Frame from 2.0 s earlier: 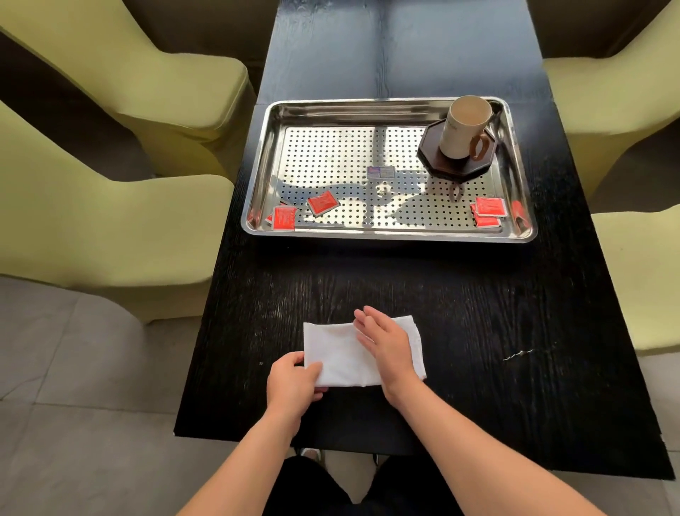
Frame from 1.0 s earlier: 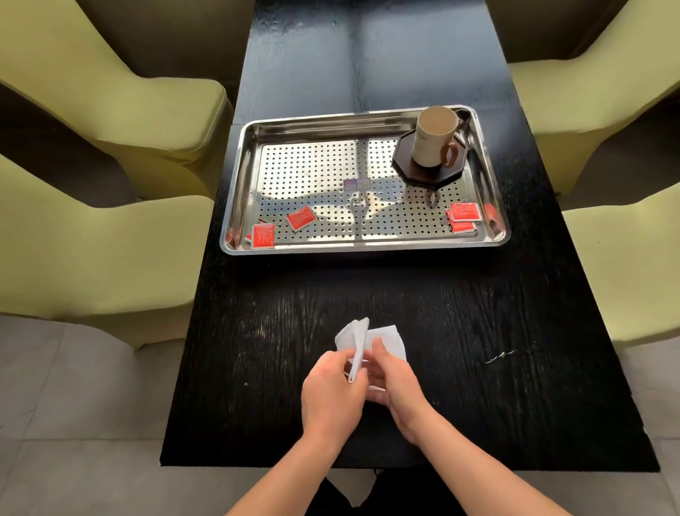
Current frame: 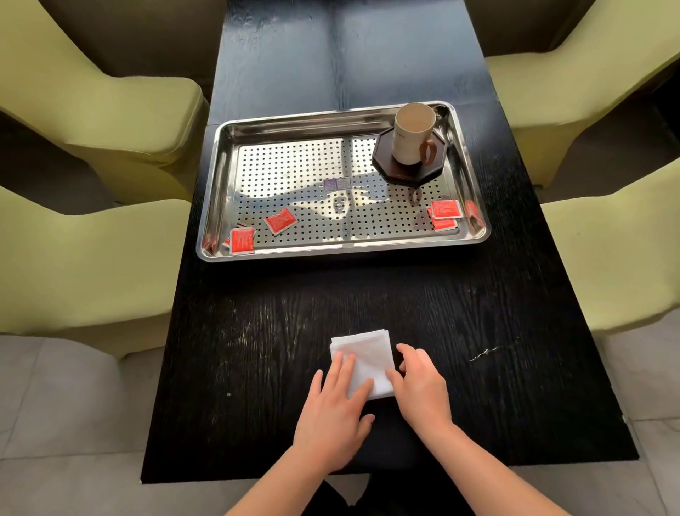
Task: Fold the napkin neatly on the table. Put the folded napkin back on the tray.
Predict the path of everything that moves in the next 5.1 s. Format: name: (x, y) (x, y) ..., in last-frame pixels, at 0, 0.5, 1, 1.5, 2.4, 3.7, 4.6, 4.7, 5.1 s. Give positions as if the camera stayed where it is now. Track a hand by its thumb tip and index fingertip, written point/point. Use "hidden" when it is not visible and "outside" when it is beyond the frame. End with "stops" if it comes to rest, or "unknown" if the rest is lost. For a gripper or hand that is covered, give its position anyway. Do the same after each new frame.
white cloth napkin: (362, 363) (366, 363) (364, 364) (364, 365) (367, 362) (343, 322) (251, 156) (247, 152) (268, 151)
left hand: (370, 413)/(368, 380) (374, 396)/(367, 349) (368, 403)/(348, 360) (373, 417)/(354, 368) (372, 383)/(349, 336) (318, 326)/(327, 320) (268, 318)/(237, 279) stops
right hand: (390, 366)/(398, 344) (387, 379)/(398, 364) (373, 390)/(376, 340) (386, 434)/(387, 373) (370, 391)/(374, 332) (372, 329)/(363, 323) (275, 164)/(271, 167) (270, 159)/(267, 162) (293, 152)/(292, 145)

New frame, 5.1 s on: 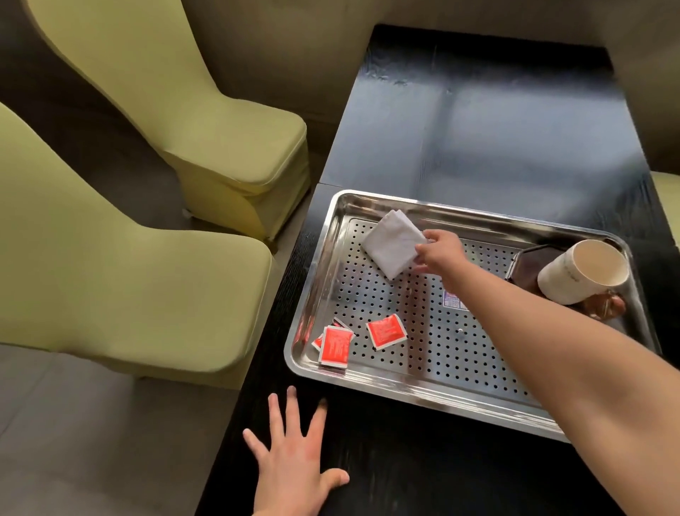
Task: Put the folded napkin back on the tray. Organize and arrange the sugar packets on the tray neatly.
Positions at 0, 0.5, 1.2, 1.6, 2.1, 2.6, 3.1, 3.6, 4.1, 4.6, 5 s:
white cloth napkin: (393, 244) (376, 309) stops
perforated steel tray: (469, 304) (469, 304) (468, 304) (469, 304) (464, 327) (453, 372) stops
red sugar packet: (387, 331) (387, 331) (387, 331) (387, 331) (387, 331) (387, 331) (387, 331) (387, 331) (391, 412) (399, 406) (419, 436)
red sugar packet: (336, 347) (336, 347) (336, 347) (336, 347) (336, 347) (336, 347) (336, 347) (352, 390) (369, 438) (388, 457) (391, 460)
red sugar packet: (616, 393) (616, 393) (616, 393) (616, 393) (616, 393) (616, 393) (616, 393) (588, 463) (513, 472) (486, 473) (465, 473)
left hand: (348, 470)/(322, 395) (350, 470)/(321, 399) (340, 374)/(346, 376) (335, 377)/(341, 373) (323, 410)/(332, 407) (300, 477)/(314, 478) (298, 509)/(304, 502) (333, 437)/(323, 392) (373, 446)/(373, 425) (374, 446)/(368, 407) (381, 454)/(378, 416)
right hand: (420, 250)/(418, 238) (454, 318)/(449, 307) (563, 431)/(549, 433) (561, 434)/(555, 429) (560, 470)/(557, 469) outside outside (593, 472)/(589, 420) (493, 472)/(500, 433) (428, 424)/(417, 377) (431, 458)/(417, 436)

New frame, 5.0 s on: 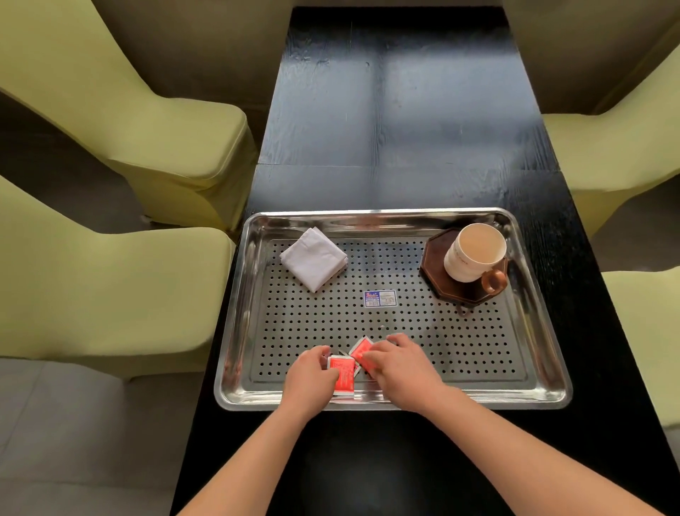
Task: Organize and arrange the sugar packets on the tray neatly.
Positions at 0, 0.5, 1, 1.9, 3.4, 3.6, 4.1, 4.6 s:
white cloth napkin: (313, 259) (313, 259) (313, 259) (313, 260) (282, 253) stops
red sugar packet: (341, 373) (352, 370) (352, 369) (355, 375) stops
red sugar packet: (398, 370) (378, 374) stops
left hand: (330, 367)/(328, 343) (344, 373)/(346, 349) (337, 372)/(337, 347) (310, 319)/(293, 289) (311, 325)/(291, 288) stops
right hand: (369, 362)/(360, 351) (387, 380)/(386, 354) (387, 364)/(389, 350) (333, 253)/(347, 252) (302, 252)/(310, 239) (285, 258)/(288, 228) (285, 261)/(292, 232) (349, 278)/(351, 268)

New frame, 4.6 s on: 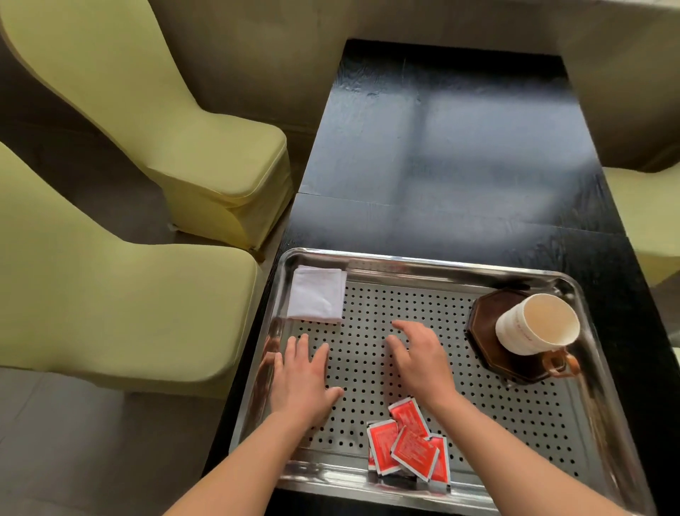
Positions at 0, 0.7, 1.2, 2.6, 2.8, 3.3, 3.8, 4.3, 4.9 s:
white cup with brown handle: (537, 325) (537, 325) (534, 323) (521, 324) (524, 323) (542, 323) (542, 317) stops
left hand: (341, 383)/(326, 338) (444, 382)/(437, 347) (494, 371)/(465, 347) (484, 359)/(491, 349) (491, 365)/(496, 354) (491, 361)/(497, 348) (490, 360)/(498, 349) (491, 360)/(502, 350) (461, 359)/(456, 330)
right hand: (391, 335)/(392, 322) (565, 384)/(595, 379) (559, 360)/(559, 359) (578, 369)/(572, 348) (582, 377)/(578, 345) (575, 384)/(577, 356) (568, 350)/(558, 355) (563, 348)/(554, 354) (584, 375)/(589, 367)

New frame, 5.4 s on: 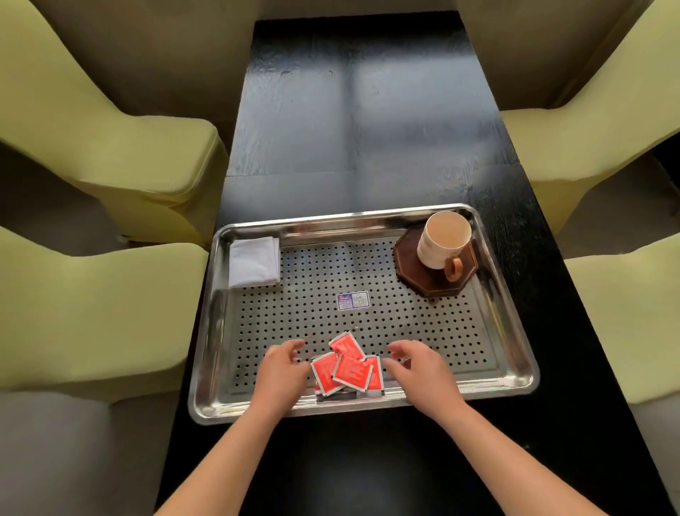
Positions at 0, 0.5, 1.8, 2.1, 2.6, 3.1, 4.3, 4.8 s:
red sugar packet: (327, 373) (329, 370) (311, 342) (303, 345) (308, 371) (305, 379) (301, 381) (310, 376)
red sugar packet: (353, 372) (349, 370) (333, 343) (331, 344) (347, 347) (337, 376) (320, 377) (333, 375)
left hand: (304, 359)/(302, 336) (336, 372)/(321, 353) (314, 351)/(307, 328) (310, 349)/(308, 351) (300, 361)/(301, 358) (296, 368)/(293, 352) (283, 375)/(299, 353) (322, 379)/(309, 355)
right hand: (382, 355)/(387, 343) (346, 373)/(352, 357) (338, 341)/(331, 324) (338, 341)/(330, 325) (350, 348)/(355, 340) (341, 367)/(347, 349) (324, 371)/(321, 359) (337, 376)/(333, 368)

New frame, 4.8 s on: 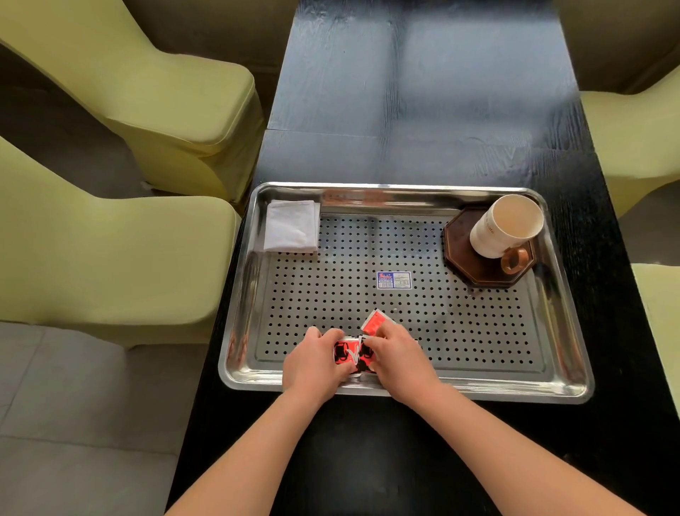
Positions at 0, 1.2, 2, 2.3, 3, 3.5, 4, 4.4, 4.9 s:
red sugar packet: (376, 323) (389, 324) (382, 321) (371, 355) (376, 358) (370, 347) stops
red sugar packet: (405, 363) (405, 363) (405, 363) (405, 363) (405, 363) (405, 359) (410, 361) (410, 363) (401, 349)
left hand: (357, 358)/(343, 331) (342, 356)/(337, 325) (342, 356)/(338, 326) (343, 355)/(338, 325) (344, 355)/(338, 325) (344, 354)/(338, 324) (329, 345)/(336, 321) (325, 345)/(333, 322) (322, 342)/(331, 322)
right hand: (371, 357)/(367, 348) (387, 323)/(401, 320) (387, 319)/(387, 318) (394, 349)/(388, 351) (390, 341)/(376, 334) (394, 345)/(394, 327) (409, 354)/(409, 345) (406, 355)/(409, 345) (414, 331)/(408, 332)

